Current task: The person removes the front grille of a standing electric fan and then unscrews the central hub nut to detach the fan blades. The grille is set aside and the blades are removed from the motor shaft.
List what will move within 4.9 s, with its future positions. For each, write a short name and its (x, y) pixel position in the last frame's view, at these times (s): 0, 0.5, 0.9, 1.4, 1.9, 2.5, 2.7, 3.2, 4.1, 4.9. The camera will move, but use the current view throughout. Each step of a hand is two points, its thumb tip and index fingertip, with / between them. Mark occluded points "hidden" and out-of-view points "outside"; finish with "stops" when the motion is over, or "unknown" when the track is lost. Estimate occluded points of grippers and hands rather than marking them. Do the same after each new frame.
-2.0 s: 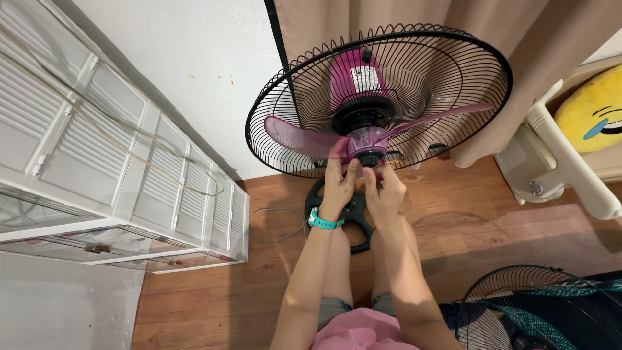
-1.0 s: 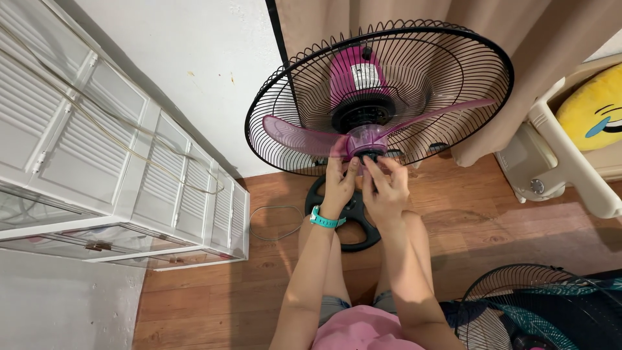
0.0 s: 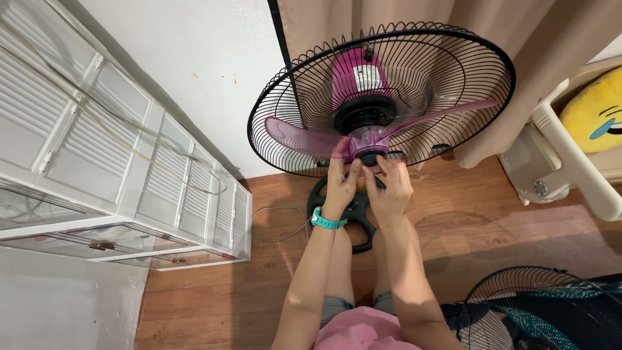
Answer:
right hand: (366, 166)/(378, 157) (375, 164)/(382, 173) (365, 165)/(379, 159) (370, 168)/(381, 174) (366, 162)/(382, 161) (367, 167)/(379, 163) (365, 162)/(379, 157) (388, 160)/(380, 173) (387, 160)/(383, 170) (382, 158)/(382, 169)

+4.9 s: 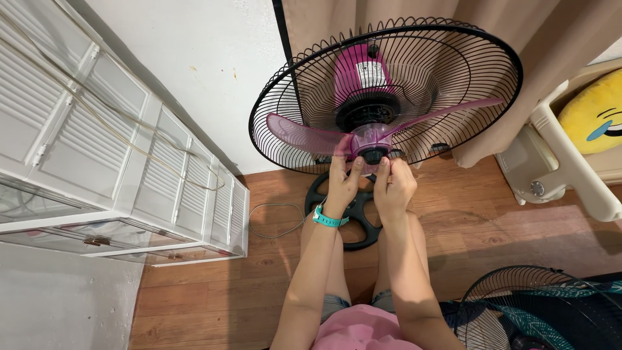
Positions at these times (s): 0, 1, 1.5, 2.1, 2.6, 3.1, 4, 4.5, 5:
left hand: (362, 157)/(351, 135) (362, 157)/(351, 133) (362, 157)/(350, 133) (361, 158)/(350, 134) (365, 154)/(352, 129) (388, 149)/(380, 116) (381, 147)/(376, 115) (367, 152)/(356, 125) (362, 152)/(352, 127)
right hand: (382, 157)/(383, 168) (384, 159)/(382, 170) (368, 160)/(380, 155) (376, 164)/(382, 167) (374, 160)/(385, 155) (381, 164)/(391, 159) (369, 159)/(381, 164) (389, 153)/(371, 170) (365, 161)/(372, 151)

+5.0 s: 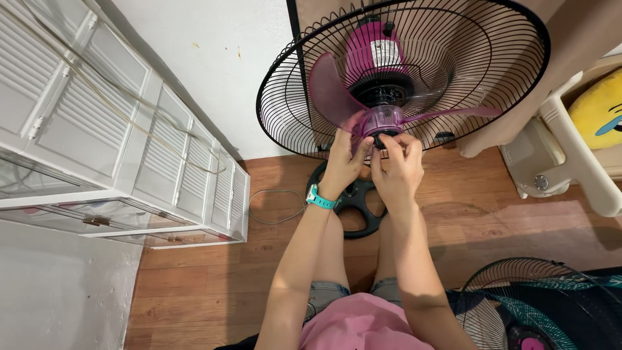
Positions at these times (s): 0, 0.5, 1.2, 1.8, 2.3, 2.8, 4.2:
right hand: (374, 149)/(383, 138) (393, 141)/(380, 152) (376, 149)/(376, 141) (391, 140)/(385, 152) (378, 152)/(388, 139) (377, 155)/(387, 149) (390, 143)/(388, 155)

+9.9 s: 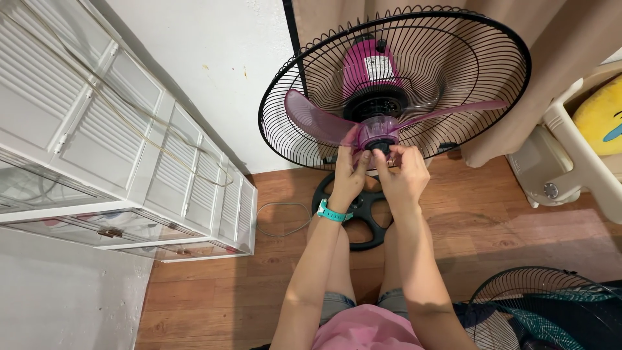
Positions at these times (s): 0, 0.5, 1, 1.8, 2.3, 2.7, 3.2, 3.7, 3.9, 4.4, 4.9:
right hand: (378, 151)/(392, 150) (385, 157)/(390, 161) (372, 155)/(388, 149) (371, 155)/(381, 148) (384, 155)/(382, 162) (369, 155)/(385, 149) (390, 149)/(386, 159) (370, 156)/(375, 151) (371, 153)/(379, 147) (393, 153)/(391, 157) (373, 153)/(382, 147)

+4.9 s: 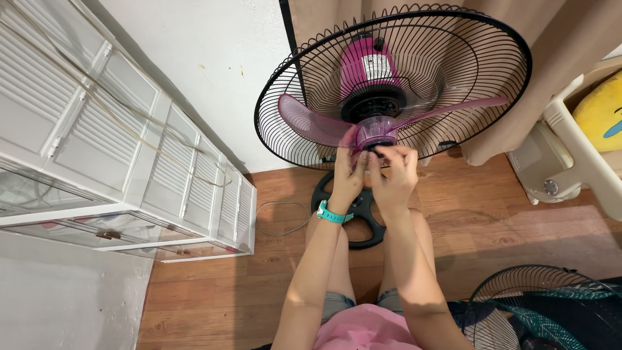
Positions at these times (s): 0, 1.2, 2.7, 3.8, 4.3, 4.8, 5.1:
left hand: (367, 151)/(355, 127) (363, 151)/(353, 126) (364, 151)/(353, 127) (370, 146)/(358, 123) (387, 141)/(377, 108) (385, 142)/(377, 110) (369, 144)/(355, 120)
right hand: (372, 153)/(380, 147) (368, 155)/(380, 146) (377, 148)/(385, 155) (373, 154)/(391, 149) (389, 148)/(380, 149) (390, 151)/(371, 142) (385, 154)/(368, 159)

